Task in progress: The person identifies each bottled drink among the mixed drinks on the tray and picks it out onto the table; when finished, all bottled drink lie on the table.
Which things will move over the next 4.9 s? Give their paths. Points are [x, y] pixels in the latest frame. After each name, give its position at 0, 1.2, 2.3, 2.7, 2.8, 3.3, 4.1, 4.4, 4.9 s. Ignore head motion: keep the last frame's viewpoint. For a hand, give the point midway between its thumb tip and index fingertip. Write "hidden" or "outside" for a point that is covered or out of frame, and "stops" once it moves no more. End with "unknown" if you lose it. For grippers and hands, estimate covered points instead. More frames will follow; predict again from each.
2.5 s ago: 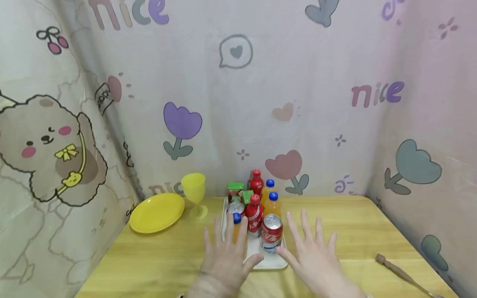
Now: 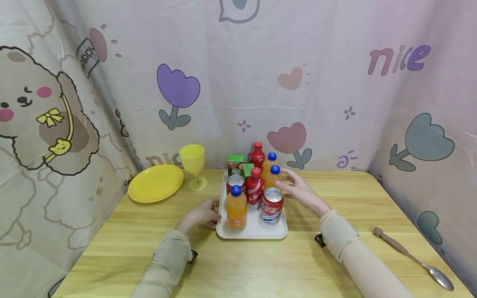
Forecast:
orange soda bottle with blue cap: [273, 180] [273, 179] [293, 176] [299, 170] [298, 170] [299, 165] stops
right hand: [273, 177] [271, 176] [294, 162] [301, 156] [301, 155] [300, 152] [301, 153] [302, 152] [302, 147]

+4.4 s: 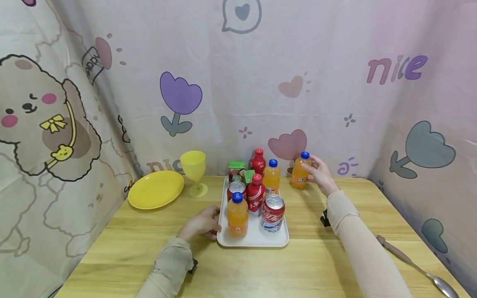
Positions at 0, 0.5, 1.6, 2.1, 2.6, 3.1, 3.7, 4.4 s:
orange soda bottle with blue cap: [271, 178] [271, 178] [271, 178] [270, 178] [272, 177] [277, 175] [294, 172] [312, 172]
right hand: [303, 158] [302, 153] [275, 165] [269, 171] [271, 168] [278, 163] [295, 158] [314, 158]

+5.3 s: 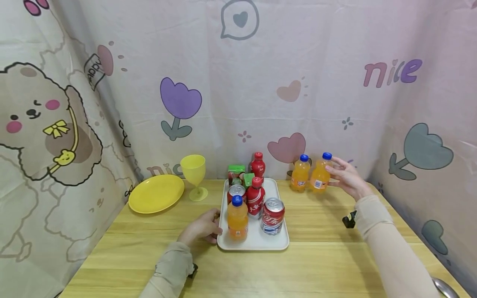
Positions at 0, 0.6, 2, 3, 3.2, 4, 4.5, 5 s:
red bottle with white label: [256, 197] [256, 197] [256, 197] [256, 197] [255, 197] [255, 197] [260, 183] [265, 176]
right hand: [324, 161] [324, 161] [304, 161] [254, 188] [252, 190] [249, 192] [256, 176] [263, 167]

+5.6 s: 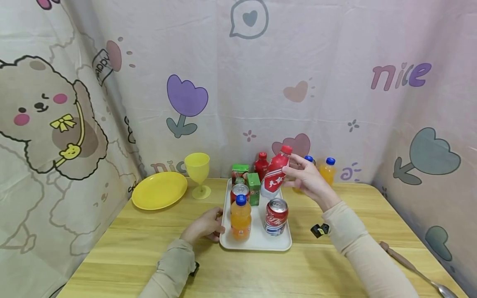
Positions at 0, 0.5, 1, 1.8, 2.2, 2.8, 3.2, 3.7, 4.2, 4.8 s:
red bottle with white label: [276, 172] [293, 168] [312, 170] [340, 175] [344, 177] [347, 179] stops
right hand: [279, 161] [296, 157] [316, 158] [345, 165] [347, 167] [349, 168] [347, 168] [348, 170] [351, 171] [354, 161]

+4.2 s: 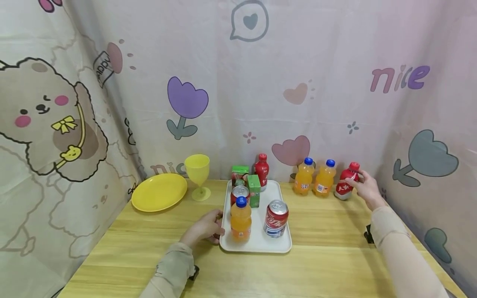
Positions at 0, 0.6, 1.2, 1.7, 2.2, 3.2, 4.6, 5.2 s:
orange soda bottle with blue cap: [241, 220] [241, 220] [241, 220] [241, 220] [241, 220] [241, 219] [246, 205] [256, 200]
right hand: [351, 173] [353, 163] [294, 178] [259, 196] [241, 210] [237, 214] [241, 197] [255, 186]

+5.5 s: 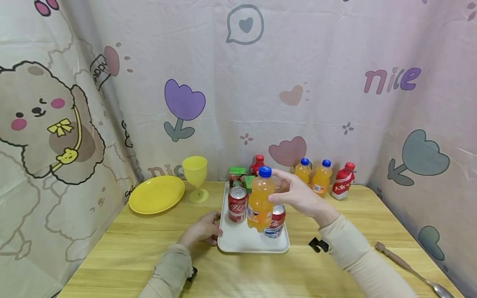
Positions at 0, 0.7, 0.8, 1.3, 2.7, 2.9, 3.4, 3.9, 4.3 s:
orange soda bottle with blue cap: [262, 199] [299, 186] [302, 183] [308, 185] [304, 189] [303, 190] [303, 191] [301, 196] [301, 196]
right hand: [260, 184] [298, 173] [302, 171] [309, 175] [301, 183] [301, 183] [301, 183] [303, 173] [278, 171]

